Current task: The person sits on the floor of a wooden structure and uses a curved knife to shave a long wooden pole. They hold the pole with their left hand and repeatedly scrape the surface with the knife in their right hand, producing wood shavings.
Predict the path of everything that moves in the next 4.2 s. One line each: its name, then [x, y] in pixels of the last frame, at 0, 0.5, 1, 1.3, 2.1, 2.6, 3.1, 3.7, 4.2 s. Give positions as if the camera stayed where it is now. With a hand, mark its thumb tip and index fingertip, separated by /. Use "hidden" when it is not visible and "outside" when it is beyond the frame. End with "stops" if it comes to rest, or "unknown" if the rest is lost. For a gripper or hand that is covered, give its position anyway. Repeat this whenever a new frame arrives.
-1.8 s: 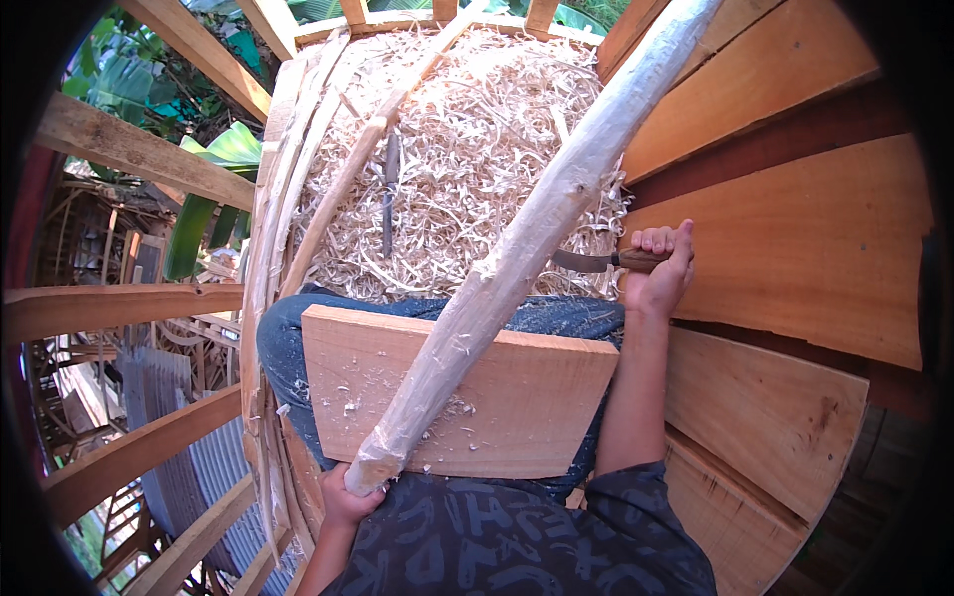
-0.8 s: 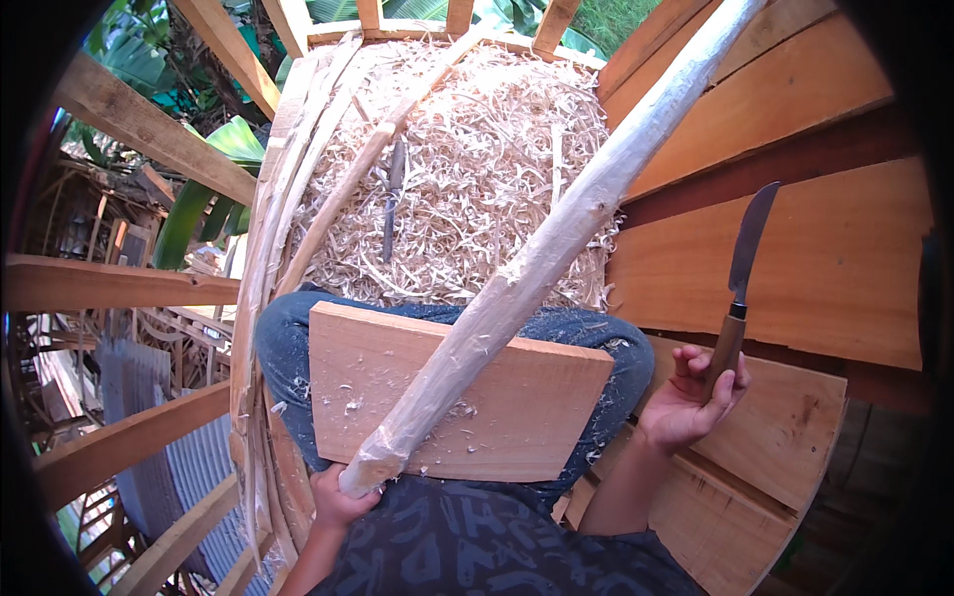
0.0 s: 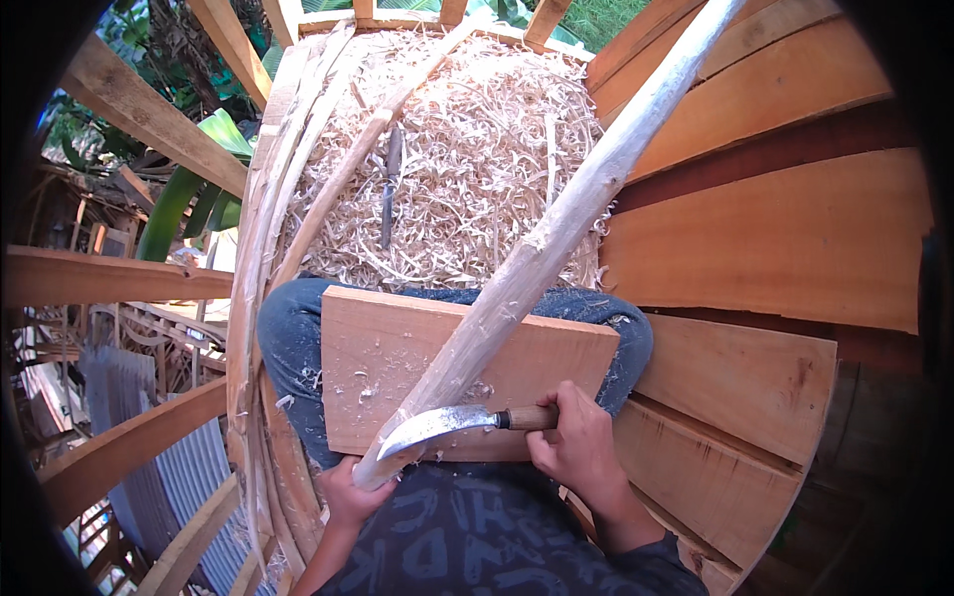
long pale wooden pole: [549, 244] [562, 261] [560, 263] [559, 262] [542, 266] [532, 266] [524, 252] [533, 257] [540, 259]
curved knife with wooden handle: [480, 419] [541, 353] [494, 395] [642, 308] [515, 352] [506, 357] [529, 305] [559, 283] [524, 326]
right hand: [537, 422]/[544, 400] [551, 391]/[580, 378] [508, 411]/[542, 398] [612, 337]/[625, 348] [531, 357]/[577, 371] [506, 375]/[562, 383] [519, 346]/[573, 363] [543, 326]/[583, 345] [533, 343]/[573, 354]

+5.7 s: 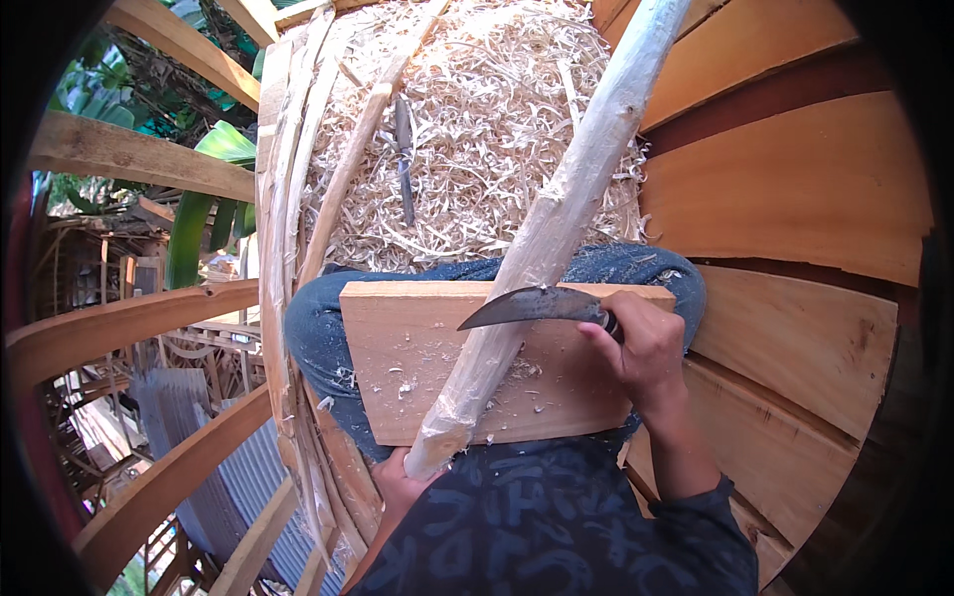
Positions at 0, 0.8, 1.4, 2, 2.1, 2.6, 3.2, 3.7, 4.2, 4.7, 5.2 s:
long pale wooden pole: [556, 223] [590, 237] [577, 243] [574, 246] [570, 247] [573, 248] [558, 255] [554, 266] [573, 269] [552, 265] [539, 275]
curved knife with wooden handle: [558, 304] [684, 264] [734, 251] [712, 251] [688, 274] [706, 276] [667, 324] [526, 379] [731, 262] [545, 358] [519, 386]
right hand: [580, 322]/[608, 316] [658, 313]/[660, 317] [693, 292]/[694, 305] [678, 309]/[683, 290] [658, 341]/[666, 313] [660, 343]/[664, 312] [628, 374]/[632, 352] [545, 400]/[575, 392] [703, 291]/[703, 323] [564, 365]/[613, 371] [538, 400]/[588, 395]

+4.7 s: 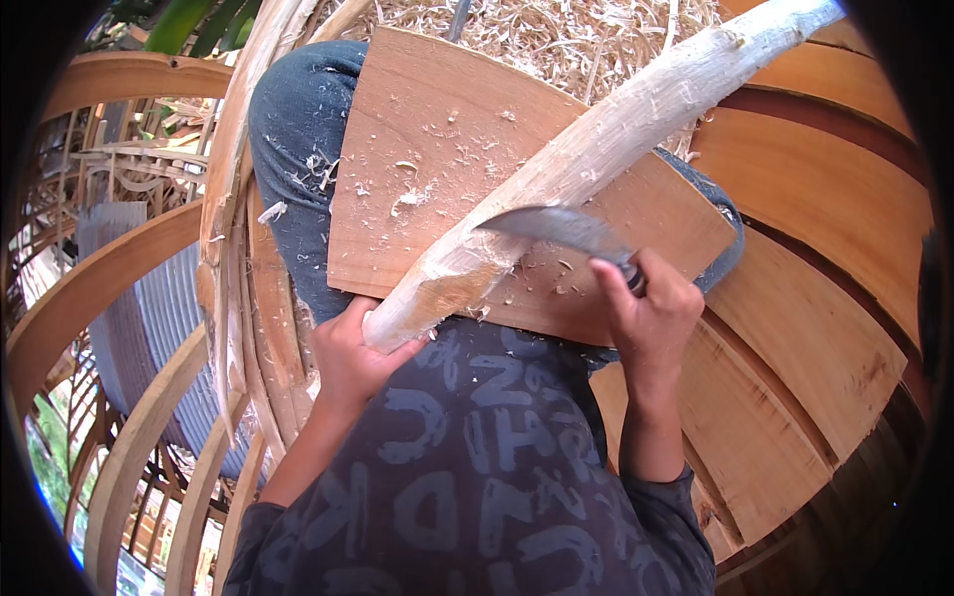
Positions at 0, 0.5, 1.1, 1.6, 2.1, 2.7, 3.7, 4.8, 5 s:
long pale wooden pole: [608, 140] [590, 144] [561, 152] [569, 165] [567, 157] [572, 158] [615, 162] [582, 159] [584, 161]
curved knife with wooden handle: [578, 232] [536, 256] [560, 220] [728, 201] [616, 216] [585, 229] [798, 193] [553, 238] [741, 184]
left hand: [424, 338]/[385, 313] [422, 340]/[388, 311] [423, 344]/[393, 312] [438, 342]/[404, 322] [433, 339]/[406, 316] [436, 345]/[395, 322] [429, 357]/[402, 328] [432, 368]/[394, 341] [431, 370]/[391, 342]
right hand: [605, 248]/[647, 280] [558, 280]/[612, 296] [570, 255]/[634, 283] [705, 223]/[712, 271] [609, 250]/[651, 280] [578, 263]/[633, 282] [778, 205]/[765, 265] [578, 266]/[621, 278] [711, 209]/[714, 253]

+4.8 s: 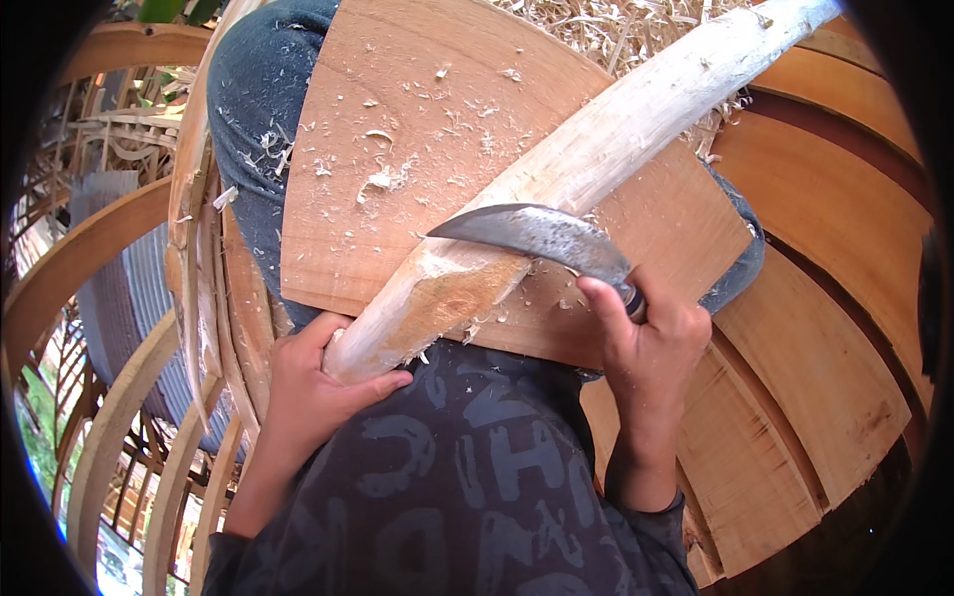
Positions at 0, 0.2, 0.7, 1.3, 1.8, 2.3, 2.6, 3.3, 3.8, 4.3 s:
long pale wooden pole: [596, 149] [599, 151] [591, 154] [572, 157] [569, 156] [563, 161] [569, 164] [565, 169] [546, 165] [536, 165]
curved knife with wooden handle: [555, 238] [773, 201] [583, 236] [516, 270] [516, 281] [692, 217] [533, 259] [499, 267] [510, 240] [498, 279]
left hand: [406, 377]/[366, 342] [405, 379]/[362, 344] [406, 379]/[357, 345] [395, 379]/[342, 344] [391, 384]/[341, 360] [392, 386]/[346, 368] [385, 393]/[348, 369] [375, 395]/[365, 356] [365, 390]/[350, 353] [378, 384]/[359, 350]
right hand: [582, 276]/[629, 291] [739, 225]/[733, 272] [622, 256]/[659, 288] [538, 302]/[602, 317] [561, 312]/[598, 313] [671, 264]/[672, 289] [557, 306]/[600, 328] [553, 294]/[598, 299] [573, 263]/[621, 280] [524, 314]/[594, 327]

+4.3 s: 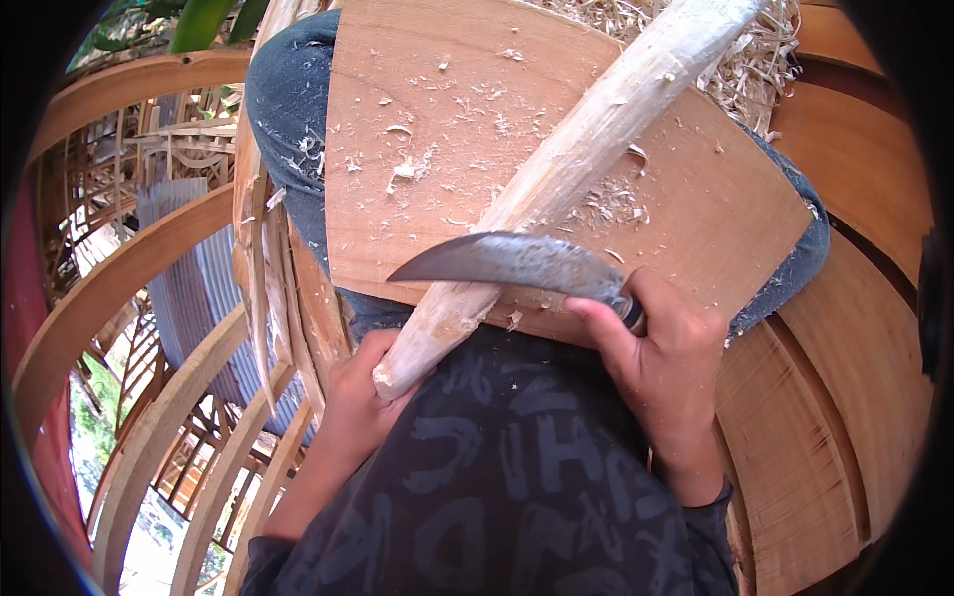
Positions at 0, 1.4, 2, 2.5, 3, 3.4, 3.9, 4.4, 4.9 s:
long pale wooden pole: [581, 149] [590, 150] [587, 151] [593, 154] [613, 154] [630, 157] [599, 151] [550, 120] [557, 98]
curved knife with wooden handle: [540, 265] [568, 239] [570, 241] [562, 266] [589, 253] [807, 153] [763, 141] [805, 150] [609, 215]
left hand: [431, 369]/[413, 337] [434, 369]/[420, 336] [436, 366]/[422, 334] [436, 369]/[424, 334] [428, 374]/[417, 333] [419, 379]/[407, 333] [404, 374]/[392, 330] [369, 367]/[346, 330] [395, 381]/[373, 343]
right hand: [565, 300]/[641, 315] [591, 283]/[659, 304] [583, 285]/[644, 298] [574, 306]/[626, 325] [587, 299]/[637, 311] [765, 205]/[767, 250] [739, 203]/[751, 233] [766, 195]/[773, 206] [628, 269]/[674, 275]

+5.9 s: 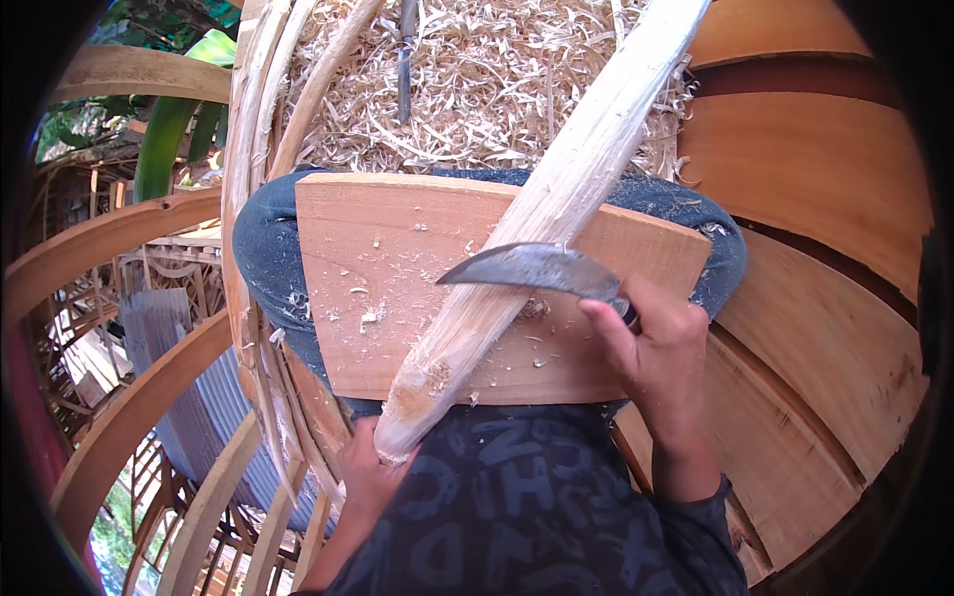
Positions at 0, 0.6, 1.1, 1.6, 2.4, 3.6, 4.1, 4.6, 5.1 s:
long pale wooden pole: [560, 197] [576, 194] [562, 191] [535, 164] [559, 185] [585, 170] [576, 170] [557, 169] [564, 160]
curved knife with wooden handle: [558, 270] [610, 216] [506, 333] [562, 198] [500, 298] [469, 326] [596, 175] [586, 131] [610, 96]
left hand: [421, 441]/[384, 419] [426, 435]/[390, 415] [426, 434]/[386, 411] [428, 430]/[386, 407] [426, 433]/[387, 406] [427, 428]/[391, 391] [429, 430]/[392, 395] [428, 425]/[387, 392] [428, 422]/[386, 386]
right hand: [570, 310]/[624, 320] [593, 275]/[646, 294] [544, 325]/[612, 326] [554, 267]/[625, 283] [549, 268]/[626, 277] [517, 286]/[606, 282] [555, 256]/[636, 260] [566, 204]/[643, 226] [572, 183]/[649, 210]

